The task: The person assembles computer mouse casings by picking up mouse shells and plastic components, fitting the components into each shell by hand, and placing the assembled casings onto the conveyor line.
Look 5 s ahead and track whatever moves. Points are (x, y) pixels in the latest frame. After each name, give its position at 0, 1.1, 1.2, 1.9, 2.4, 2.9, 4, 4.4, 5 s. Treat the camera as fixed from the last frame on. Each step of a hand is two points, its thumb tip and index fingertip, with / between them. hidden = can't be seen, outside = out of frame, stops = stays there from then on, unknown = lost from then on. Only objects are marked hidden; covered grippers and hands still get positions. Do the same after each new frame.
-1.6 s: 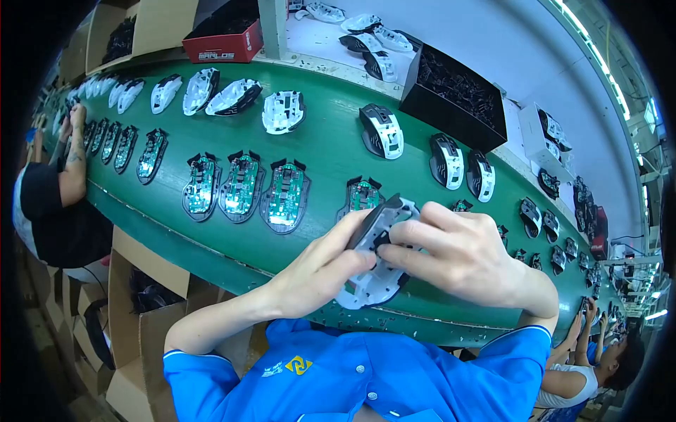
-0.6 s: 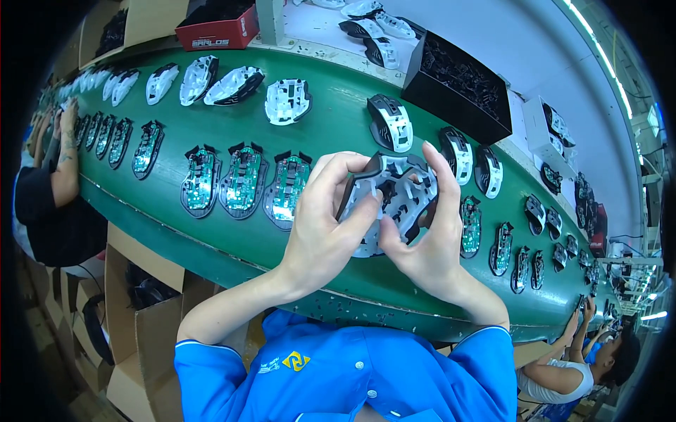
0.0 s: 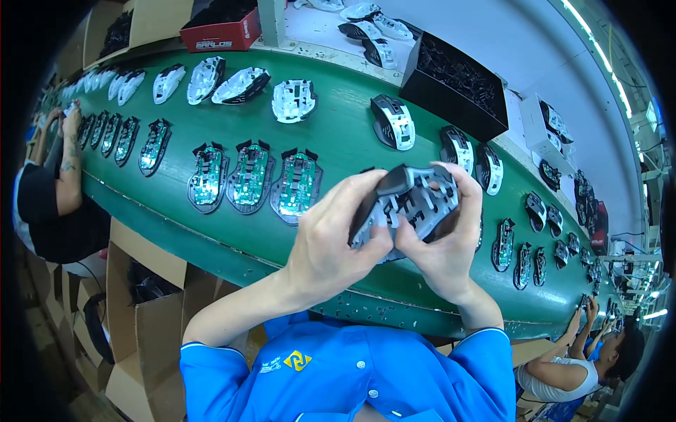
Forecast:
white and black mouse shell: (404, 209) (515, 191) stops
white and black mouse shell: (393, 121) (393, 121) (393, 121) (393, 121) (393, 121) (393, 121) (388, 98) (384, 94) (323, 83)
white and black mouse shell: (456, 150) (456, 150) (469, 157) (433, 64) (315, 13) hidden hidden hidden hidden
white and black mouse shell: (488, 169) (488, 169) (491, 164) (504, 72) (341, 12) hidden hidden hidden hidden
left hand: (377, 224)/(378, 173) (474, 173)/(464, 125) (474, 179)/(464, 133) (416, 82)/(421, 32) (323, 24)/(295, 3) (383, 96)/(388, 68) (374, 105)/(355, 80) (366, 100)/(361, 80) (303, 77)/(307, 63)
right hand: (395, 220)/(436, 163) (483, 172)/(504, 154) (481, 171)/(500, 151) (488, 91)/(497, 72) (339, 33)/(353, 14) (550, 418)/(550, 418) (446, 348)/(464, 351) (432, 344)/(448, 339) (464, 365)/(478, 361)

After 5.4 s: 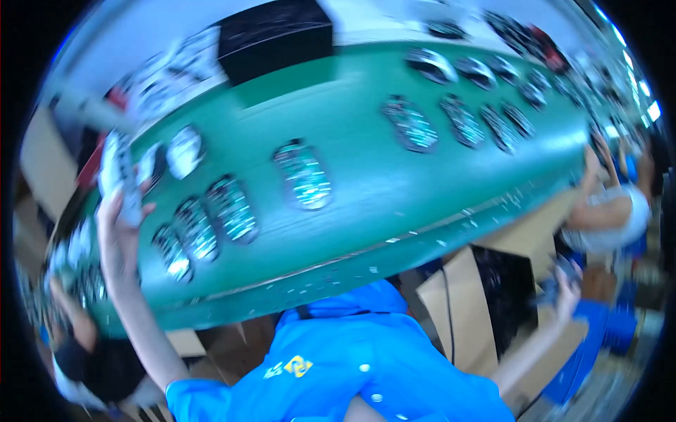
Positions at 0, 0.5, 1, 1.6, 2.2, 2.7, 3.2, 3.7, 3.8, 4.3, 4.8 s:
white and black mouse shell: (119, 177) (113, 311) (108, 331) (104, 321) (123, 260) (157, 220) (164, 220) (158, 226) (157, 228) (156, 233) (171, 249)
bunch of black side panels: (557, 283) (170, 218) (114, 281) (117, 273) stops
black side panel: hidden hidden hidden hidden (109, 270) (150, 234) (155, 245) (151, 256) (152, 260) (152, 263) (167, 272)
left hand: (109, 198)/(122, 173) (108, 317)/(115, 298) (104, 329)/(110, 324) (101, 320)/(108, 319) (114, 275)/(123, 253) (167, 269)/(130, 208) (182, 265)/(129, 208) (180, 276)/(122, 218) (179, 278)/(120, 219) (179, 283)/(118, 228) (187, 300)/(140, 241)
right hand: (560, 270)/(567, 259) (152, 258)/(124, 233) (98, 287)/(93, 292) (108, 293)/(95, 285) (109, 278)/(107, 259) (162, 252)/(140, 232) (164, 248)/(144, 234) (161, 258)/(141, 243) (160, 257)/(141, 243) (164, 271)/(141, 253) (163, 268)/(122, 200)

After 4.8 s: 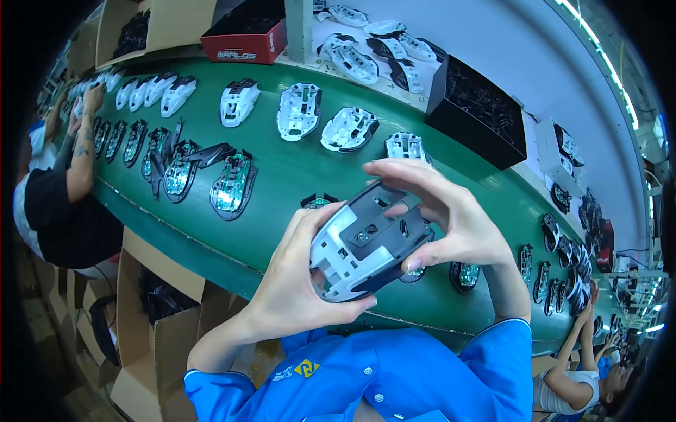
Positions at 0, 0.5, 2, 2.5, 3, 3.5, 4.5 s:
white and black mouse shell: (369, 242) (364, 228) (294, 167) (362, 234) (362, 258) (363, 254) (363, 236)
black side panel: (387, 274) (384, 255) (281, 163) (347, 202) (344, 232) (340, 227) (328, 218)
small black plastic insert: hidden hidden (487, 88) (357, 242) (358, 265) (358, 245) (350, 230)
left hand: (367, 302)/(340, 204) (359, 285)/(347, 211) (259, 158)/(308, 165) (337, 210)/(378, 231) (343, 253)/(361, 227) (346, 258)/(359, 217) (337, 229)/(344, 198)
right hand: (402, 275)/(378, 162) (401, 259)/(368, 172) (489, 83)/(484, 80) (391, 258)/(377, 242) (402, 278)/(381, 265) (399, 268)/(390, 252) (359, 240)/(361, 187)

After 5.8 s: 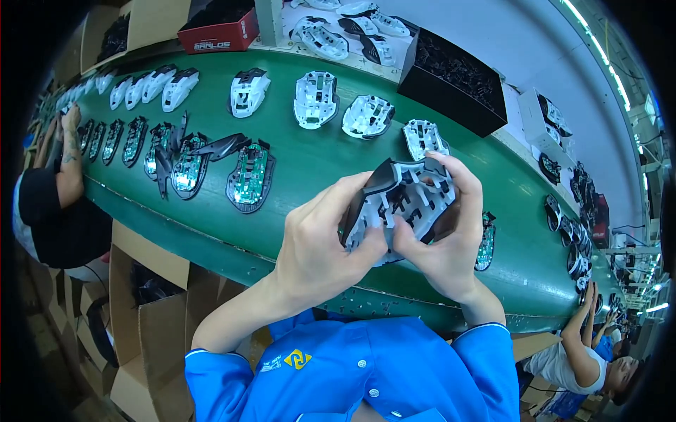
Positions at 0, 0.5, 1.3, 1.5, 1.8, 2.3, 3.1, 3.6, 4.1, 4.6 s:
white and black mouse shell: (399, 209) (404, 199) (518, 193) stops
white and black mouse shell: (426, 141) (426, 141) (426, 141) (435, 156) (453, 119) (390, 152) (332, 186) (348, 210) (337, 213) (336, 202)
black side panel: (370, 188) (379, 175) hidden hidden hidden hidden hidden hidden hidden hidden
small black plastic insert: hidden hidden hidden hidden hidden (469, 111) (423, 199) (350, 220) (347, 210) (345, 196)
left hand: (373, 227)/(371, 175) (388, 221)/(383, 159) (426, 141)/(424, 118) (419, 147)/(421, 130) (421, 128)/(425, 112) (367, 171)/(370, 156) (333, 172)/(351, 158) (314, 237)/(347, 193) (330, 227)/(345, 197) (333, 201)/(343, 184)
right hand: (393, 220)/(431, 153) (408, 210)/(435, 146) (496, 103)/(492, 93) (467, 80)/(461, 73) (446, 80)/(449, 75) (485, 115)/(475, 104) (430, 208)/(430, 194) (399, 244)/(375, 217) (392, 232)/(366, 208) (360, 209)/(360, 147)

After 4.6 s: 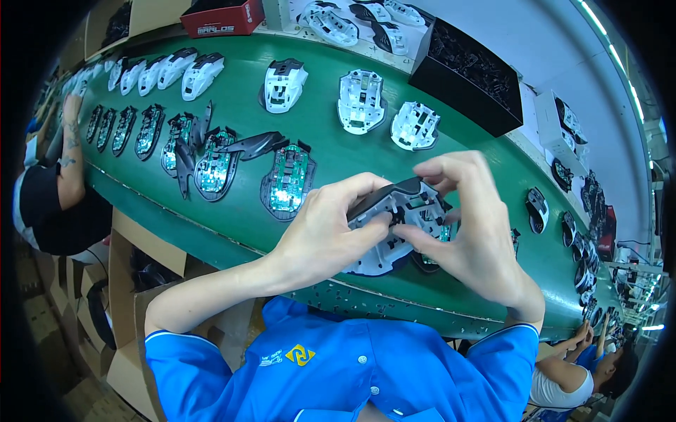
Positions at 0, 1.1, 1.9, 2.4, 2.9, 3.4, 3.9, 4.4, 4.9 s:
white and black mouse shell: (393, 226) (390, 199) (489, 171) (489, 181) stops
white and black mouse shell: (415, 126) (415, 126) (415, 126) (415, 126) (415, 131) (398, 98) (340, 166) (309, 189) (307, 202)
small black plastic insert: (396, 216) (391, 190) (490, 164) hidden hidden hidden hidden hidden hidden
small black plastic insert: hidden hidden hidden hidden hidden (478, 69) (437, 166) (339, 208) (313, 213)
left hand: (384, 220)/(391, 200) (375, 192)/(379, 163) (357, 175)/(353, 100) (408, 115)/(394, 98) (421, 118)/(413, 110) (375, 99)/(389, 98) (333, 141)/(346, 157) (307, 186)/(332, 170) (306, 187)/(331, 190)
right hand: (409, 229)/(420, 173) (377, 211)/(432, 147) (493, 172)/(504, 127) (491, 97)/(488, 84) (448, 74)/(447, 65) (479, 55)/(472, 54) (446, 153)/(447, 142) (350, 213)/(357, 199) (343, 224)/(337, 203)

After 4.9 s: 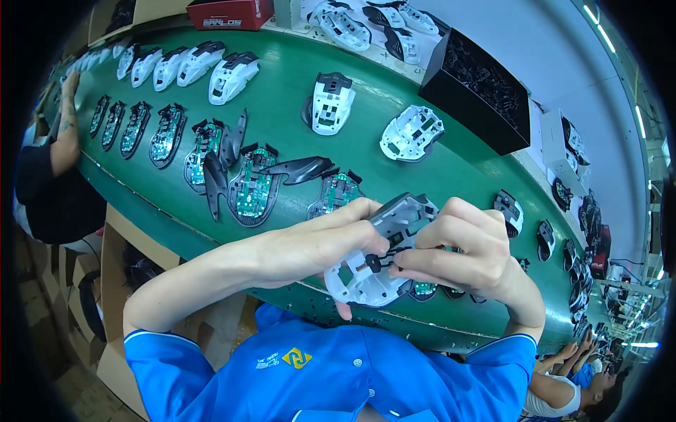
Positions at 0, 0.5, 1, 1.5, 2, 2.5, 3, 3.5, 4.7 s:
white and black mouse shell: (380, 251) (369, 254) (377, 242) (382, 228) (385, 228) (468, 176) (471, 192) stops
white and black mouse shell: (412, 133) (412, 133) (412, 133) (412, 133) (412, 133) (412, 133) (419, 148) (380, 111) (327, 248)
small black plastic insert: (381, 260) (380, 244) (382, 228) (385, 213) (385, 219) hidden hidden hidden hidden
left hand: (385, 241)/(390, 231) (365, 258)/(377, 221) (366, 229)/(373, 206) (368, 220)/(371, 183) (357, 236)/(363, 192) (379, 133)/(376, 98) (416, 155)/(401, 125) (382, 104)/(388, 99) (302, 274)/(341, 214)
right hand: (408, 270)/(409, 255) (407, 266)/(401, 249) (388, 252)/(421, 169) (378, 233)/(439, 165) (378, 234)/(433, 168) (480, 194)/(459, 168) (515, 85)/(509, 75) (493, 74)/(493, 69) (380, 278)/(357, 246)

